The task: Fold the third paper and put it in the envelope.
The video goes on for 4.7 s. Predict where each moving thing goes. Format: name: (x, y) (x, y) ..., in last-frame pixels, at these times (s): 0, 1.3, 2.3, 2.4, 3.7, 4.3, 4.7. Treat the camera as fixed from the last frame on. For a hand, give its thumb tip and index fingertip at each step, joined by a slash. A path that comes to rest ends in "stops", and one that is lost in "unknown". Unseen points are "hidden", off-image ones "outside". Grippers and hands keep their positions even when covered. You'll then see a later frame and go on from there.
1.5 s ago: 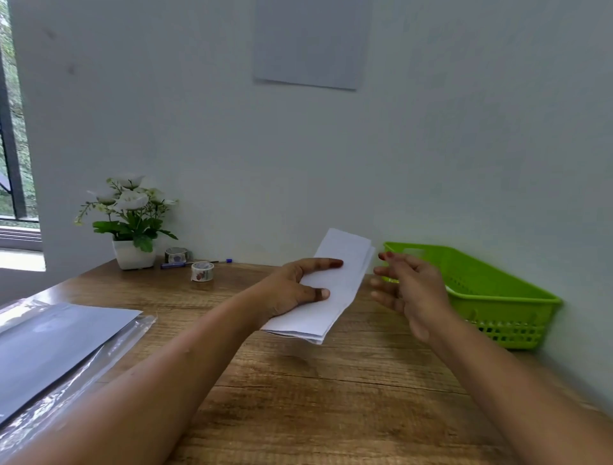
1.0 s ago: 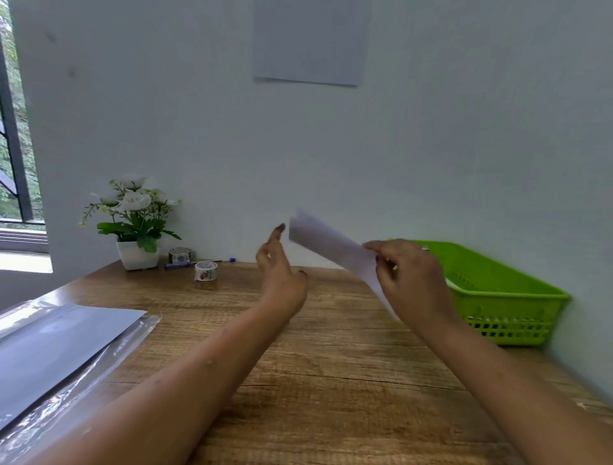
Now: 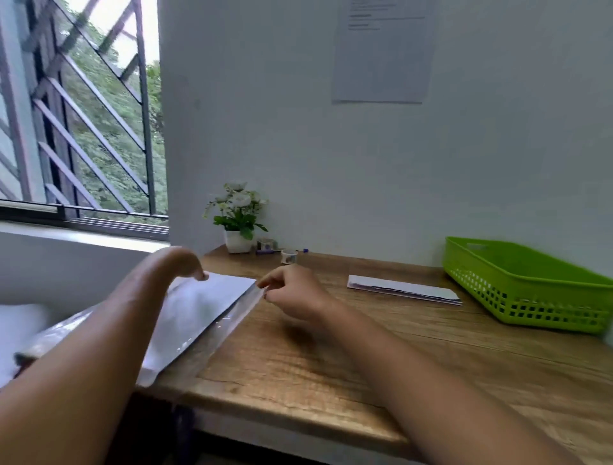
folded white paper: (402, 290) (402, 290) (420, 299) (419, 303) (418, 272) (439, 286) (434, 288)
white envelope: (190, 314) (368, 237) (363, 274) (366, 275) (367, 275) (368, 278) (375, 266)
left hand: (202, 279)/(189, 271) (345, 227)/(345, 213) (379, 299)/(374, 284) (379, 300)/(372, 284) (362, 298)/(370, 288) (367, 301)/(369, 293) (359, 278)/(364, 281)
right hand: (269, 294)/(256, 285) (401, 242)/(385, 234) (399, 296)/(427, 298) (399, 298)/(428, 302) (428, 274)/(412, 258) (400, 272)/(406, 279) (400, 280)/(389, 285)

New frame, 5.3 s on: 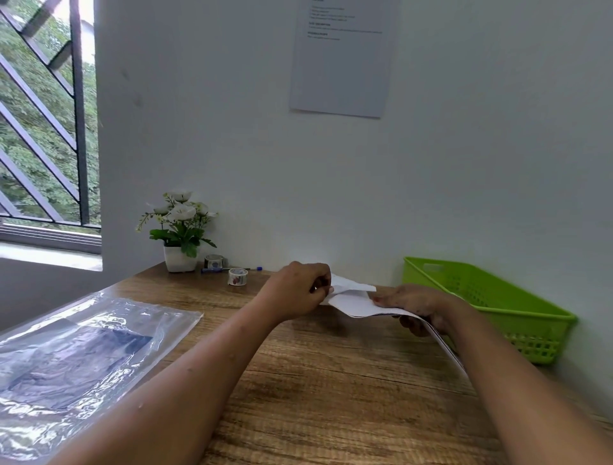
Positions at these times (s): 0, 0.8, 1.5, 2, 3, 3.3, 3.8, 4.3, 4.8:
folded white paper: (397, 312) (380, 333) (362, 303) (356, 306) hidden hidden hidden hidden hidden
white envelope: (340, 285) (335, 287) (337, 287) (345, 295) (353, 307) (352, 297) (347, 293) (342, 296) (339, 295)
left hand: (330, 286)/(327, 286) (345, 300)/(342, 299) (342, 291)/(340, 292) (347, 293)/(348, 295) (355, 298)/(356, 300) (338, 288)/(337, 291) (345, 305)/(336, 297) (336, 308)/(328, 311) (333, 303)/(332, 301)
right hand: (372, 299)/(374, 308) (383, 324)/(374, 295) (365, 296)/(374, 289) (357, 308)/(363, 279) (342, 304)/(354, 296) (357, 329)/(355, 299) (358, 307)/(359, 304) (343, 325)/(339, 305) (344, 307)/(343, 308)

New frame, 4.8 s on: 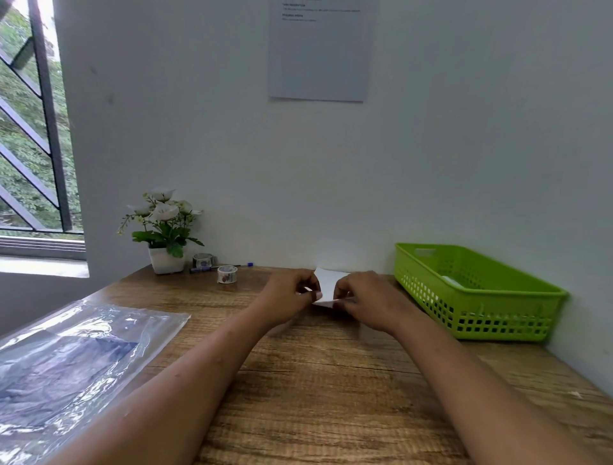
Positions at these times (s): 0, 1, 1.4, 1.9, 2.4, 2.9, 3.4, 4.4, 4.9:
white envelope: (329, 287) (318, 261) (324, 290) (316, 307) (328, 311) (338, 313) (330, 314) stops
small roll of stamps: (227, 274) (227, 274) (227, 274) (227, 274) (227, 274) (227, 274) (227, 274) (231, 267) (332, 267)
left hand: (324, 295)/(322, 293) (253, 239)/(264, 239) (261, 272)/(259, 273) (255, 300)/(272, 298) (265, 313)/(276, 291) (298, 293)/(302, 279) (319, 310)/(293, 290) (235, 274)/(230, 268) (334, 290)/(329, 281)
right hand: (335, 298)/(334, 300) (368, 253)/(385, 246) (378, 291)/(392, 260) (337, 312)/(346, 282) (319, 319)/(325, 299) (318, 319)/(325, 299) (344, 315)/(357, 298) (315, 292)/(314, 286) (340, 272)/(331, 268)

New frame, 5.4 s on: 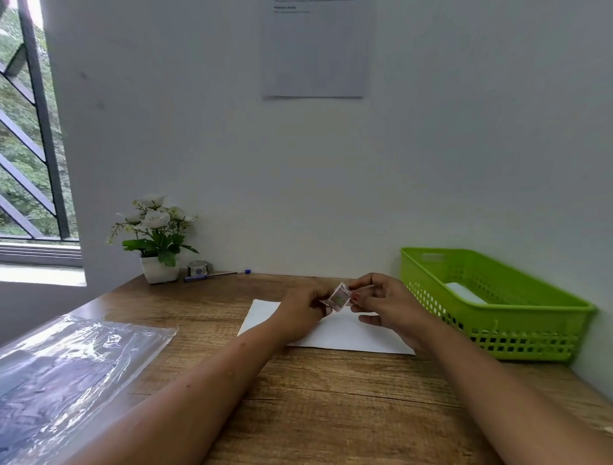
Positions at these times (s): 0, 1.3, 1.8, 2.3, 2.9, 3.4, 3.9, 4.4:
small roll of stamps: (337, 297) (321, 294) (255, 282) (244, 282) (233, 282) stops
postage stamp: hidden (343, 293) (357, 298) (369, 290) (372, 297) (382, 310) (376, 314) (377, 314)
left hand: (329, 307)/(341, 296) (332, 298)/(331, 300) (248, 286)/(253, 274) (245, 272)/(248, 263) (371, 304)/(377, 303) (370, 327)/(371, 305) (369, 326)/(366, 302) (376, 316)/(374, 299)
right hand: (349, 294)/(347, 287) (351, 288)/(350, 288) (361, 296)/(363, 298) (372, 293)/(373, 294) (370, 296)/(378, 292) (380, 303)/(380, 303) (378, 304)/(375, 307) (381, 306)/(376, 307)

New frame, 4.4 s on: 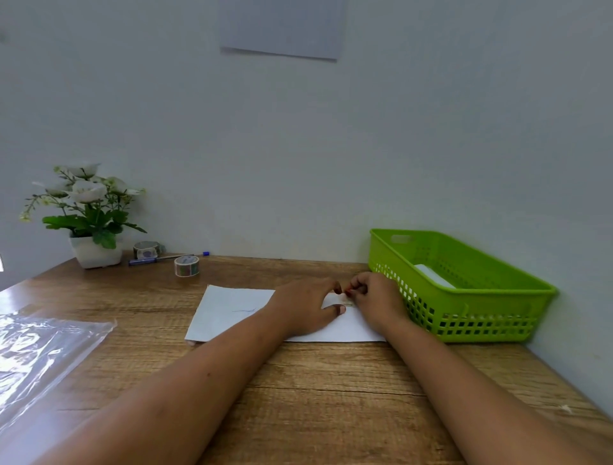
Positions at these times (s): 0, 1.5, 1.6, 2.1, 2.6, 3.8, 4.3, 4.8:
white envelope: (287, 316) (287, 316) (287, 316) (287, 316) (287, 316) (312, 248) (418, 195) (427, 218)
postage stamp: (346, 298) (344, 298) (344, 300) (346, 302) (343, 304) (392, 219) (443, 160) (405, 199)
left hand: (346, 301)/(343, 283) (344, 302)/(343, 294) (344, 303)/(343, 295) (342, 303)/(343, 292) (338, 298)/(342, 299) (228, 251)/(246, 230) (387, 243)/(384, 224) (405, 257)/(410, 246)
right hand: (351, 289)/(345, 290) (353, 293)/(344, 295) (355, 295)/(345, 296) (367, 296)/(354, 292) (370, 307)/(339, 295) (405, 263)/(397, 247) (405, 227)/(402, 223) (448, 260)/(438, 252)

